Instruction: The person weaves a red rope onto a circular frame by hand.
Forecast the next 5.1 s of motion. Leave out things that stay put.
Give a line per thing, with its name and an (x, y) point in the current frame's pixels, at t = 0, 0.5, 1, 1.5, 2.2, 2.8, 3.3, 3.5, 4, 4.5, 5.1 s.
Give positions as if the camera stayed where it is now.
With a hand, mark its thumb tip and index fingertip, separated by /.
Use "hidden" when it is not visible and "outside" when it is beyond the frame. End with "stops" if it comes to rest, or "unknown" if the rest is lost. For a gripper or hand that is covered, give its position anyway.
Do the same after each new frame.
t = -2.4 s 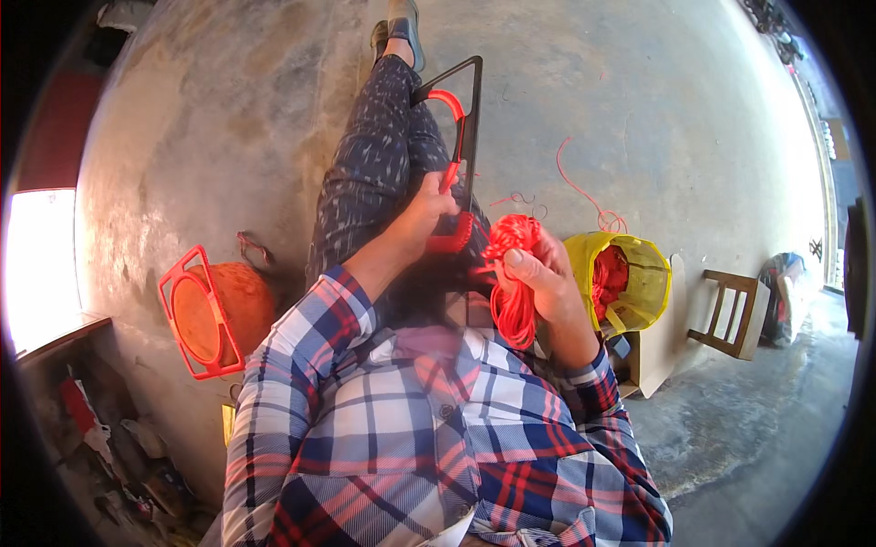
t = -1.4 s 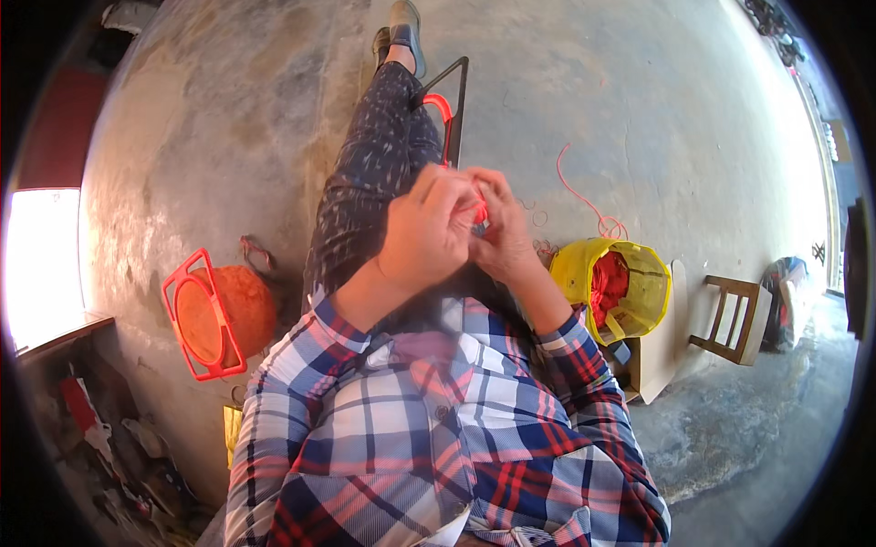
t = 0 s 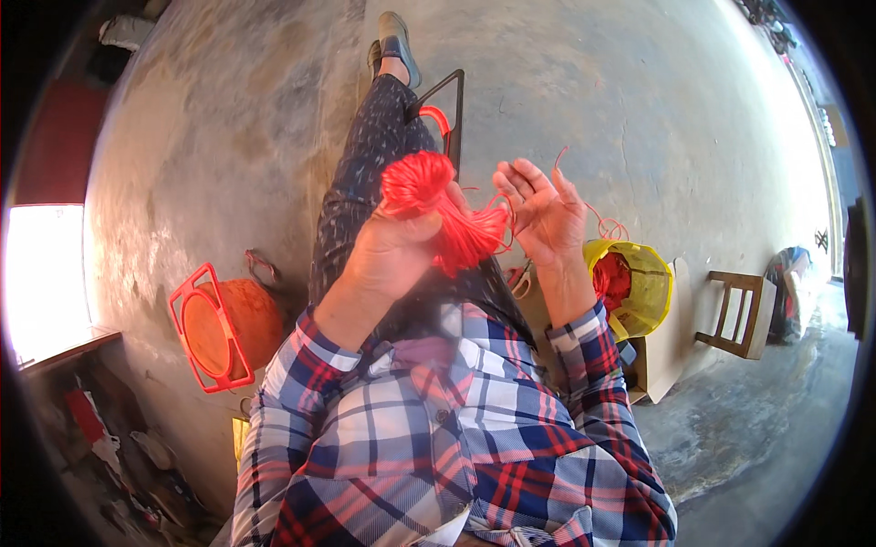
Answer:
bundle of red rope: (438, 208) (387, 203) (486, 191) (522, 161) (697, 340) (517, 285) (511, 232) (469, 224) (556, 205) (755, 337) (457, 225)
black frame partly woven with red rope: (443, 137) (443, 137) (437, 167) (442, 168) (446, 173) (446, 172) (443, 167) (449, 168) (443, 166) (450, 167) (439, 133)
left hand: (438, 216)/(450, 169) (416, 222)/(437, 207) (437, 210)/(432, 180) (449, 222)/(453, 193) (454, 221)/(458, 192) (453, 220)/(460, 195) (444, 191)/(443, 184) (438, 207)/(432, 205) (440, 176)/(446, 190) (445, 209)/(459, 209) (464, 230)/(467, 195)
right hand: (566, 169)/(510, 164) (462, 230)/(458, 206) (498, 204)/(496, 188) (560, 206)/(546, 168) (748, 302)/(727, 271) (522, 280)/(514, 253) (520, 253)/(514, 222) (468, 233)/(465, 214) (575, 211)/(562, 195) (768, 323)/(763, 314) (519, 244)/(480, 245)

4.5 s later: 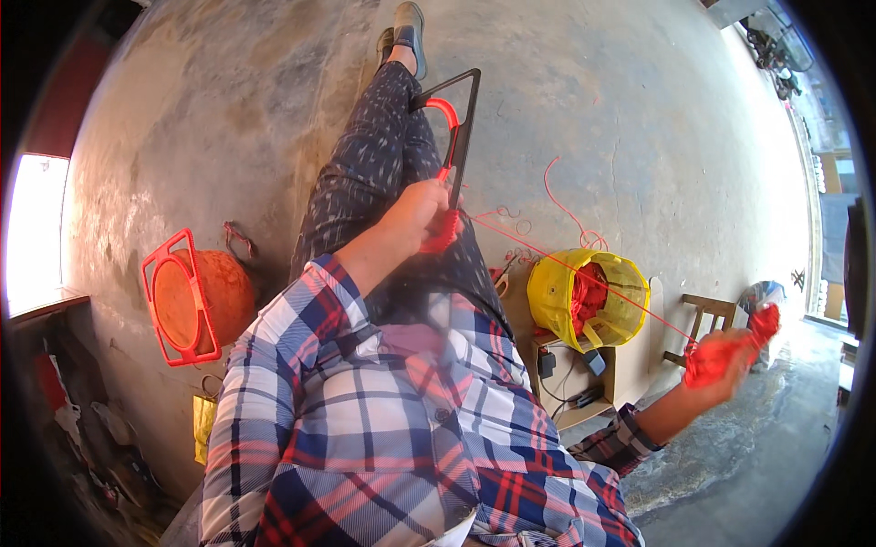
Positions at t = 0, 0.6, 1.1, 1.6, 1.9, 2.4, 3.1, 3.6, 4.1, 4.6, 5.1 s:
bundle of red rope: (728, 349) (460, 211) (457, 201) (671, 289) (509, 244) (541, 265) (438, 195) (705, 317) (577, 273) (387, 170) (534, 172)
black frame partly woven with red rope: (452, 157) (455, 120) (455, 120) (446, 160) (454, 162) (449, 154) (446, 148) (445, 157) (451, 148) (451, 148) (447, 156)
left hand: (441, 197)/(454, 199) (467, 216)/(472, 184) (433, 205)/(441, 184) (441, 206)/(452, 181) (446, 210)/(453, 181) (449, 202)/(453, 170) (438, 163)/(429, 168) (439, 180)/(429, 167) (486, 245)/(476, 199) (412, 187)/(435, 171) (440, 196)/(446, 177)
right hand: (741, 336)/(737, 329) (514, 238)/(474, 236) (462, 218)/(468, 191) (686, 267)/(676, 240) (524, 233)/(511, 202) (540, 262)/(518, 231) (461, 214)/(466, 181) (739, 283)/(713, 276) (606, 258)/(580, 248) (488, 204)/(484, 189) (546, 200)/(544, 183)

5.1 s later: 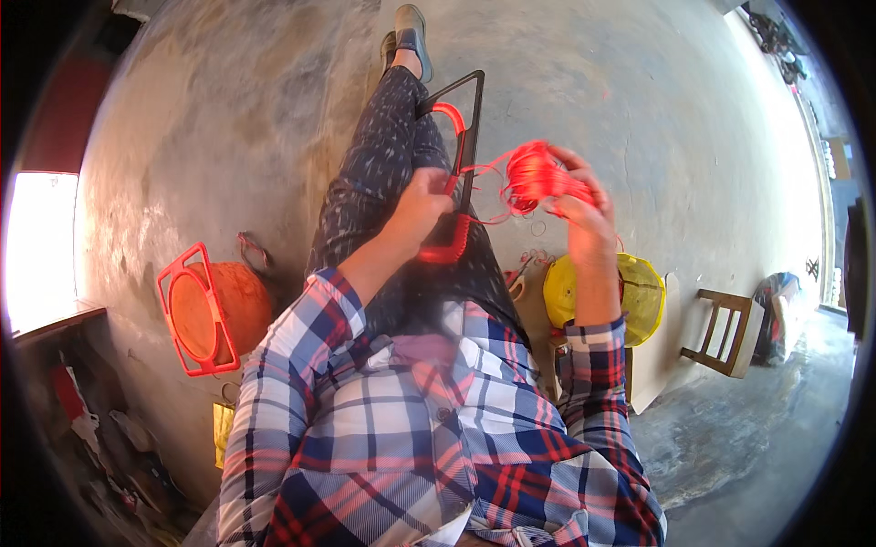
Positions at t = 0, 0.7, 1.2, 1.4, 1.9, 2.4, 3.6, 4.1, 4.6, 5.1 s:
bundle of red rope: (545, 178) (695, 407) (477, 214) (458, 204) (463, 197) (470, 201) (627, 283) (632, 280) (380, 139) (461, 211)
black frame partly woven with red rope: (457, 164) (458, 140) (459, 162) (457, 158) (457, 158) (460, 163) stops
left hand: (452, 204)/(458, 184) (467, 204)/(475, 165) (452, 194)/(441, 191) (444, 173)/(440, 168) (452, 169)/(456, 166) (444, 188)/(448, 184) (456, 188)/(463, 177) (464, 209)/(455, 175) (359, 115)/(377, 106) (439, 216)/(445, 202)
right hand: (557, 206)/(556, 189) (723, 426)/(733, 359) (470, 223)/(469, 202) (467, 213)/(471, 190) (471, 213)/(477, 188) (477, 220)/(472, 192) (669, 243)/(637, 242) (666, 253)/(645, 239) (528, 247)/(496, 230) (467, 229)/(472, 199)

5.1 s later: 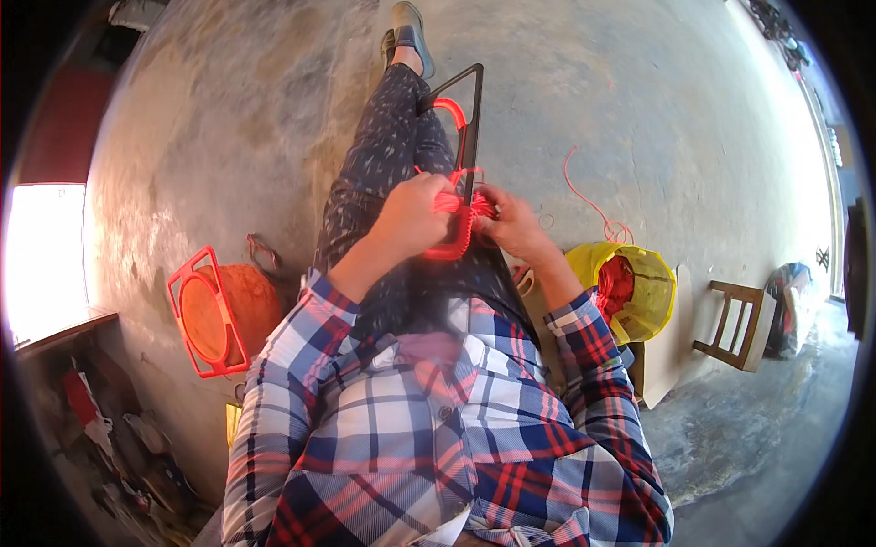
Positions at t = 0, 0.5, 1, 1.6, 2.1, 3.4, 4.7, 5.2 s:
bundle of red rope: (463, 205) (689, 268) (548, 253) (566, 253) (450, 216) (568, 244) (614, 220) (509, 247)
black frame partly woven with red rope: (457, 159) (455, 164) (461, 177) (459, 164) (459, 164) (459, 169) (463, 173) (465, 174)
left hand: (440, 212)/(446, 198) (454, 210)/(465, 187) (462, 226)/(471, 199) (460, 188)/(458, 181) (436, 175)/(434, 179) (466, 211)/(454, 187) (457, 212)/(465, 193) (461, 220)/(472, 199)
right hand: (470, 224)/(474, 192) (714, 248)/(699, 228) (532, 257)/(522, 229) (557, 266)/(549, 222) (477, 234)/(485, 192) (578, 227)/(560, 224) (663, 243)/(646, 202) (517, 231)/(516, 222)

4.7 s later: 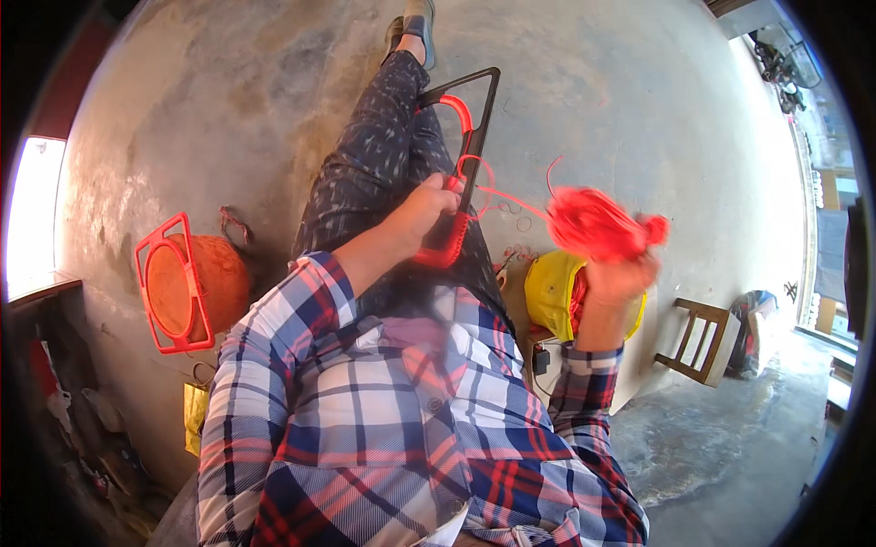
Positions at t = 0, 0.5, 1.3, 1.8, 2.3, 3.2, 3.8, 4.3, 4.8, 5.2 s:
bundle of red rope: (604, 227) (500, 242) (474, 228) (459, 196) (668, 280) (467, 175) (450, 216) (601, 227) (501, 223) (529, 246)
black frame partly woven with red rope: (461, 165) (464, 166) (453, 162) (466, 135) (457, 163) (485, 110) (485, 110) (467, 163) stops
left hand: (451, 203)/(459, 186) (455, 211)/(467, 192) (438, 187)/(437, 185) (462, 179)/(461, 177) (456, 181)/(452, 169) (461, 156)/(466, 166) (425, 213)/(429, 201) (454, 216)/(455, 208) (446, 198)/(448, 184) (452, 214)/(460, 197)
right hand: (647, 253)/(635, 214) (510, 227)/(509, 218) (486, 232)/(488, 219) (456, 216)/(462, 182) (713, 261)/(690, 245) (516, 258)/(472, 245) (454, 237)/(450, 212) (639, 238)/(632, 214) (485, 218)/(489, 207) (516, 236)/(523, 229)

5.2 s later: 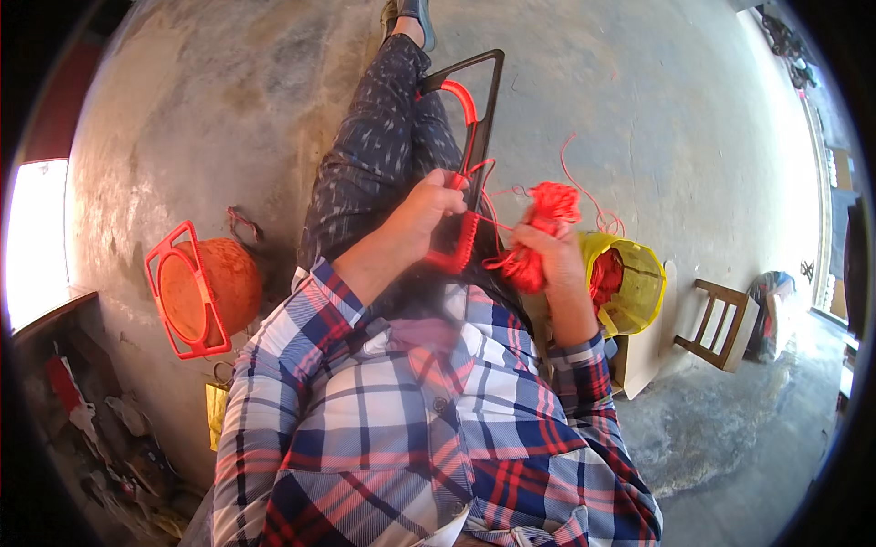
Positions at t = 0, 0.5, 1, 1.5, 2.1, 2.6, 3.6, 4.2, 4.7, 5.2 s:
bundle of red rope: (541, 235) (610, 236) (552, 277) (523, 217) (522, 187) (643, 233) (527, 258) (457, 198) (645, 258) (518, 221)
left hand: (459, 205)/(466, 186) (461, 204)/(468, 183) (459, 197)/(466, 180) (454, 162)/(449, 164) (462, 154)/(465, 162) (456, 167)/(458, 159) (519, 252)/(528, 215) (441, 203)/(448, 187) (459, 191)/(469, 177) (459, 196)/(469, 183)
right hand: (527, 226)/(534, 218) (597, 228)/(598, 206) (534, 289)/(544, 271) (534, 236)/(531, 206) (533, 212)/(539, 181) (649, 231)/(642, 219) (544, 243)/(505, 235) (466, 218)/(464, 193) (686, 258)/(681, 227) (501, 222)/(500, 210)

